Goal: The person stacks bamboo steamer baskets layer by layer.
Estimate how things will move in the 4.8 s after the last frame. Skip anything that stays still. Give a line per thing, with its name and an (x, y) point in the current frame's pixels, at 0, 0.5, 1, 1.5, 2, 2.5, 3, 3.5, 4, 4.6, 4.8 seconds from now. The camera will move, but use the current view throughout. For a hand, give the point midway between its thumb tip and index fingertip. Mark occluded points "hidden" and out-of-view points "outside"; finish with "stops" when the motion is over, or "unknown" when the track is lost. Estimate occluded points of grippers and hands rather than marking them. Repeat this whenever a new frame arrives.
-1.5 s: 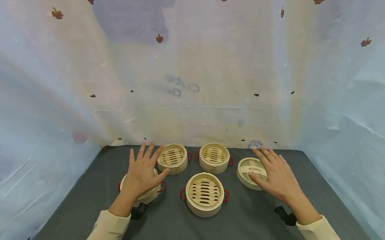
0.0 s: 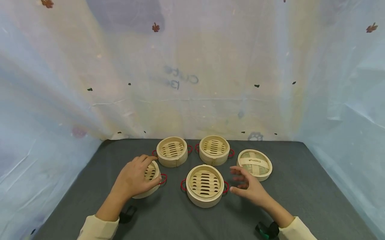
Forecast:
bamboo steamer basket with red handles: (144, 179) (144, 179) (144, 179) (144, 179) (142, 177) (142, 176) (145, 174) (154, 167) (166, 167) (183, 168) (186, 169)
left hand: (156, 169) (150, 180) (148, 187) (146, 187) (145, 188) (145, 186) (146, 184) (155, 179) (170, 178) (189, 180) (191, 181)
right hand: (228, 178) (223, 183) (221, 184) (220, 185) stops

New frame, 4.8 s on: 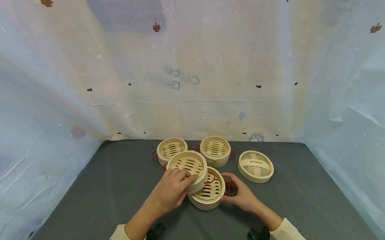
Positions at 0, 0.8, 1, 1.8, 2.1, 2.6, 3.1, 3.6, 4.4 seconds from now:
bamboo steamer basket with red handles: (187, 171) (200, 174) (201, 174) (205, 178) stops
left hand: (192, 183) (205, 186) (207, 186) (211, 191) (213, 192) (212, 193) (211, 195) (208, 192) (200, 179)
right hand: (218, 187) (218, 187) (218, 187) (217, 187) (218, 188) (218, 187) (218, 187) (219, 182) (216, 178)

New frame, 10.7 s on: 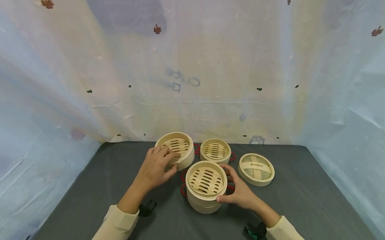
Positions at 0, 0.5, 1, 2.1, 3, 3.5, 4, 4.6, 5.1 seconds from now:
bamboo steamer basket with red handles: (175, 151) (184, 154) (195, 163) (206, 172) stops
left hand: (175, 162) (183, 168) (192, 178) (202, 188) (202, 189) stops

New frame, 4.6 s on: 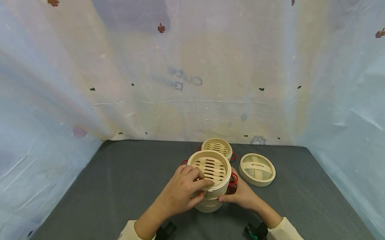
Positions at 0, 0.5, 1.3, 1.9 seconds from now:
left hand: (206, 189) (206, 189) (195, 172) (195, 172)
right hand: (218, 181) (218, 181) (231, 180) (239, 172)

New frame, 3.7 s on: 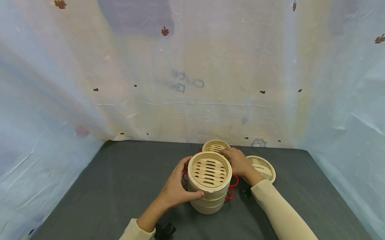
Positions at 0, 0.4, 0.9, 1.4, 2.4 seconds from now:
bamboo steamer basket with red handles: (217, 148) (217, 148) (217, 148) (218, 149) (225, 147)

